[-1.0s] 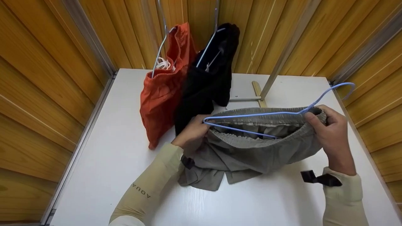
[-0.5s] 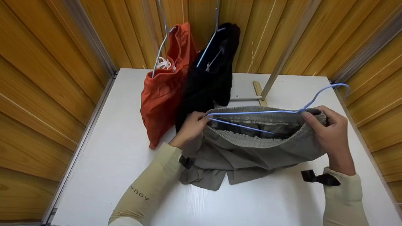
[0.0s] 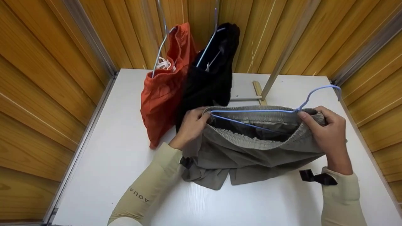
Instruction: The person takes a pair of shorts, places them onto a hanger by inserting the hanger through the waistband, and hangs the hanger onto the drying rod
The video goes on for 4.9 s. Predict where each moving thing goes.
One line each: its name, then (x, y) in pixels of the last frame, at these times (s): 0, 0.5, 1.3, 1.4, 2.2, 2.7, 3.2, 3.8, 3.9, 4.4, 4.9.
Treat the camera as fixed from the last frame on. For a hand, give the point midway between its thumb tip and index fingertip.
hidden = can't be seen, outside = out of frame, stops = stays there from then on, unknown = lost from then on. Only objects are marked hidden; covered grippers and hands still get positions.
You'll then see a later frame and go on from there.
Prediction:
blue wire hanger: (290, 113) (283, 116) (274, 114) (274, 113) (270, 110) (266, 108) (260, 104) (263, 106) (264, 107) (261, 108) (256, 101)
left hand: (215, 115) (215, 117) (226, 121) (229, 123) (227, 122) (224, 121) (219, 121) (221, 131) (220, 133) (215, 140) (216, 131)
right hand: (308, 118) (299, 120) (289, 118) (289, 117) (300, 118) (308, 118) (317, 117) (322, 117) (321, 116) (319, 115) (309, 108)

